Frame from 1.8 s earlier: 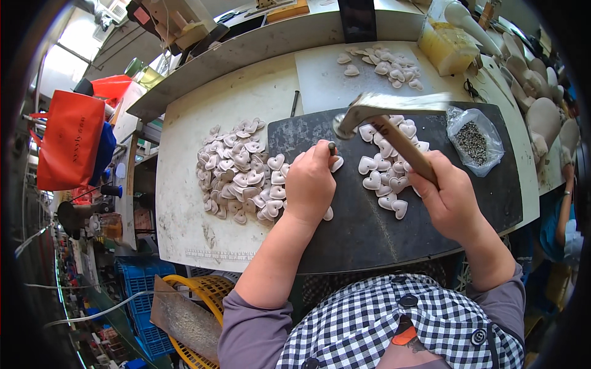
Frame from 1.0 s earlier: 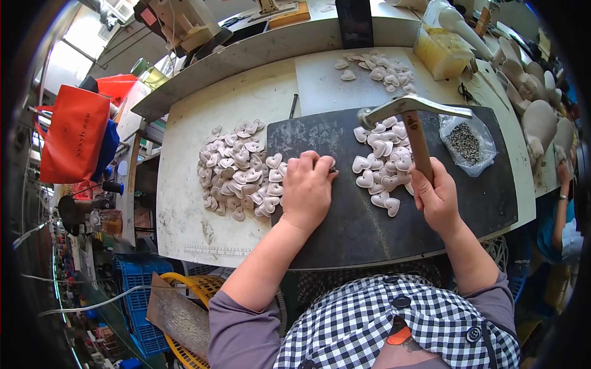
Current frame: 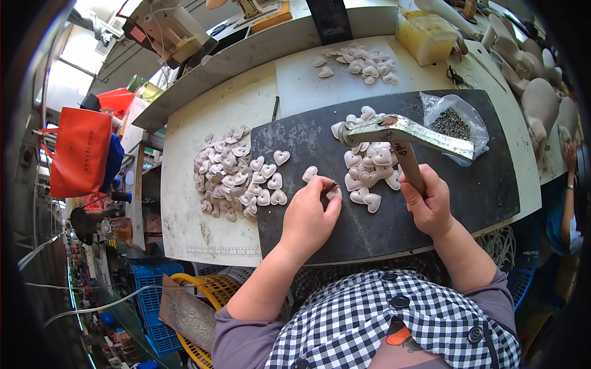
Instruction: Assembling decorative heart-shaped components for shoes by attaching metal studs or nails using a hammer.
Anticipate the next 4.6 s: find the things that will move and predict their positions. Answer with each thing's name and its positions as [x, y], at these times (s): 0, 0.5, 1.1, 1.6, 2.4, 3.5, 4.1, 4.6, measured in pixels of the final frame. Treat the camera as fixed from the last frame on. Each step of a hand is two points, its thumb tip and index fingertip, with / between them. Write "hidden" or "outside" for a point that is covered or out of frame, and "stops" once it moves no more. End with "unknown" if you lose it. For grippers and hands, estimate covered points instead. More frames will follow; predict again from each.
claw hammer with wooden handle: [405, 157] [376, 202] [378, 208] [378, 207] [363, 196] [359, 179] [358, 184] [373, 164]
small metal punch rod: [328, 188] [301, 197] [327, 194] [325, 188] [297, 189] [298, 164] [293, 167] [317, 163]
pale pink padded heart: [333, 193] [325, 202] stops
left hand: [341, 196]/[330, 183] [311, 202]/[313, 194] [320, 195]/[323, 192] [325, 197]/[328, 189] [307, 189]/[305, 188] [305, 164]/[307, 160] [302, 168]/[303, 166] [317, 170]/[315, 164]
right hand: [402, 185]/[403, 179] [396, 228]/[397, 216] [392, 236]/[402, 228] [393, 235]/[400, 226] [386, 227]/[392, 216] [376, 208]/[387, 200] [375, 210]/[385, 201] [384, 200]/[387, 187]

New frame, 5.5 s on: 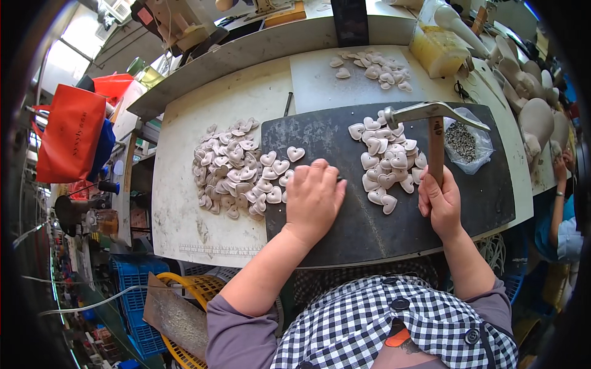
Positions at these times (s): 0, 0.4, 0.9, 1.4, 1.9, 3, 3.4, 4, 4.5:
claw hammer with wooden handle: [436, 138] [440, 139] [427, 142] [421, 147] [415, 150] [378, 208] [382, 210] [381, 210] [392, 192]
small metal punch rod: [338, 179] [352, 136] [329, 193] [361, 166] [310, 170] [315, 193] [318, 200] [321, 196] [328, 201]
left hand: [341, 184]/[334, 175] [351, 141]/[357, 124] [328, 187]/[325, 175] [348, 165]/[363, 147] [320, 178]/[314, 162] [326, 199]/[325, 188] [326, 200]/[323, 197] [327, 197]/[327, 193] [335, 202]/[332, 199]
right hand: [428, 175]/[422, 176] [432, 174]/[426, 175] [422, 179]/[419, 180] [416, 183]/[415, 182] [414, 186]/[412, 184] [395, 234]/[403, 225] [397, 236]/[403, 226] [397, 235]/[404, 225] [401, 227]/[405, 211]

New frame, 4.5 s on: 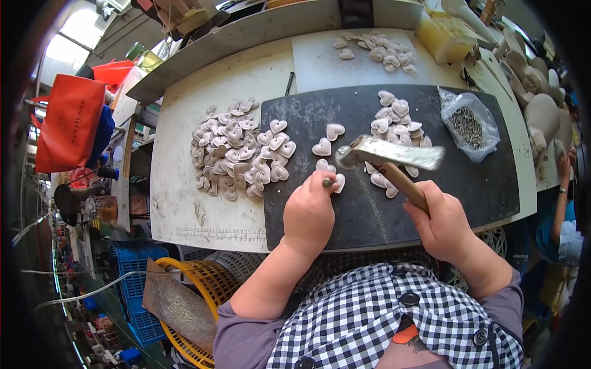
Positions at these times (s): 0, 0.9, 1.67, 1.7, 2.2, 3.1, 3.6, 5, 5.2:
claw hammer with wooden handle: [395, 175] [364, 164] [370, 180] [369, 180] [443, 187] [369, 143] [364, 149] [367, 163] [369, 162]
small metal punch rod: [328, 183] [300, 177] [303, 166] [304, 165] [327, 166] [303, 132] [311, 128] [302, 145] [301, 143]
left hand: [335, 184]/[332, 181] [314, 179]/[310, 176] [309, 168]/[312, 166] [310, 169]/[313, 166] [323, 175]/[325, 169] [315, 138]/[310, 139] [316, 135]/[312, 134] [313, 149]/[313, 144] [311, 145]/[310, 141]
right hand: [404, 213]/[409, 196] [388, 195]/[396, 187] [388, 210]/[397, 196] [388, 210]/[397, 197] [406, 207]/[407, 192] [390, 175]/[398, 166] [386, 177]/[396, 169] [384, 187]/[393, 174] [383, 188]/[393, 175]

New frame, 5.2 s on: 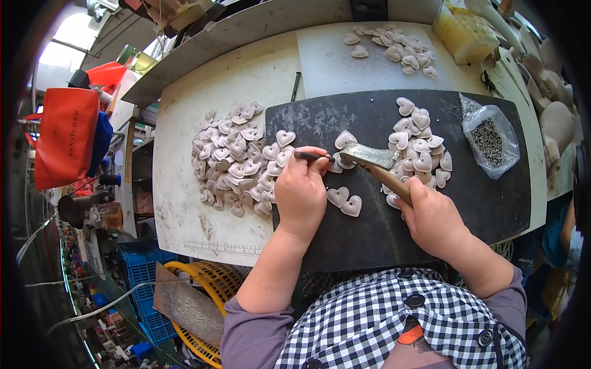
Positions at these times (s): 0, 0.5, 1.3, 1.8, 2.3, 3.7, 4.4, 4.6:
claw hammer with wooden handle: [383, 176] [426, 196] [418, 144] [442, 155] [408, 189] [394, 206] [397, 204] [400, 203]
small metal punch rod: [310, 157] [326, 166] [349, 181] [350, 147] [324, 187] [328, 192] [325, 187] [346, 186]
pale pink padded heart: [345, 139] [345, 139] [345, 139] [345, 162] [344, 188] [345, 201] stops
left hand: [321, 159]/[320, 155] [332, 158]/[331, 152] [346, 185]/[337, 170] [347, 161]/[349, 150] [330, 193]/[325, 181] [334, 194]/[336, 191] [331, 191]/[334, 186] [341, 192]/[344, 187]
right hand: [398, 205]/[408, 191] [411, 206]/[418, 187] [432, 185]/[433, 178] [444, 200]/[446, 193] [424, 223]/[427, 214] [407, 234]/[418, 222] [409, 234]/[418, 223] [412, 233]/[419, 222]

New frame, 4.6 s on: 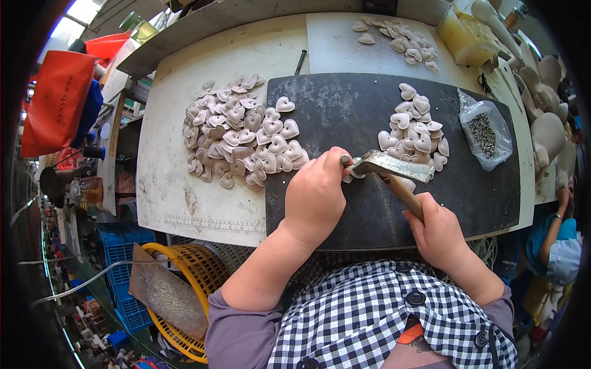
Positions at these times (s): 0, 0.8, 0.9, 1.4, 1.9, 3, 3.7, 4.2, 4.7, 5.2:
claw hammer with wooden handle: [397, 185] [381, 182] [397, 168] [481, 157] [457, 172] [454, 171] [450, 173] [454, 174] [396, 199] [392, 199]
small metal punch rod: [346, 161] [303, 164] [303, 169] [360, 168] [344, 193] [365, 129] [362, 125] [321, 159] [314, 180] [332, 178]
pale pink padded heart: hidden hidden hidden hidden hidden [378, 135] [371, 127] [362, 121] stops
left hand: [340, 168]/[344, 161] [314, 163]/[312, 165] [311, 169]/[310, 169] [359, 172]/[362, 159] [345, 196]/[361, 177] [367, 136]/[359, 129] [372, 135]/[368, 125] [330, 169]/[325, 154] [326, 185]/[327, 177] [331, 180]/[340, 176]
right hand: [408, 216]/[415, 205] [401, 211]/[406, 196] [410, 206]/[414, 195] [465, 193]/[460, 193] [450, 206]/[451, 200] [447, 205]/[449, 199] [446, 205]/[449, 199] [446, 206]/[450, 198] [410, 225]/[417, 210] [405, 227]/[416, 216]

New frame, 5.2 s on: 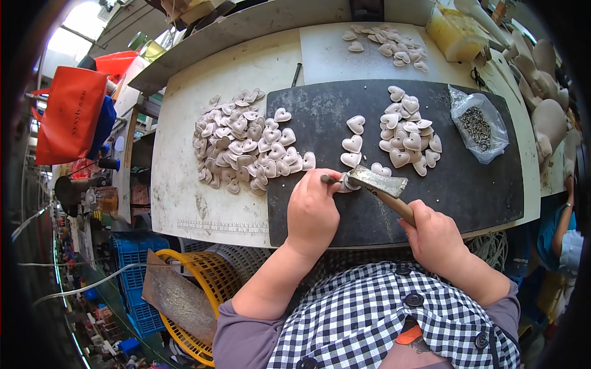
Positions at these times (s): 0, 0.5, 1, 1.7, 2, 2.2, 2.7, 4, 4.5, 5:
claw hammer with wooden handle: [389, 198] [389, 193] [406, 182] [394, 173] [393, 173] [391, 173] [463, 152] [395, 154] [390, 155] [393, 147]
small metal punch rod: [329, 179] [335, 183] [328, 184] [332, 145] [347, 152] [326, 144] [358, 151] [330, 132] [330, 130] [355, 131]
left hand: [328, 181]/[335, 177] [330, 182]/[337, 177] [333, 183]/[330, 178] [341, 151]/[340, 149] [343, 153]/[345, 150] [334, 149]/[339, 147] [345, 157]/[354, 152] [336, 140]/[338, 134] [334, 135]/[339, 132] [345, 139]/[349, 133]
right hand: [403, 225]/[413, 214] [405, 224]/[413, 211] [411, 215]/[417, 199] [415, 205]/[423, 195] [413, 207]/[423, 200] [410, 208]/[422, 202] [440, 196]/[444, 181] [410, 187]/[421, 178] [408, 188]/[419, 180] [413, 185]/[422, 175]

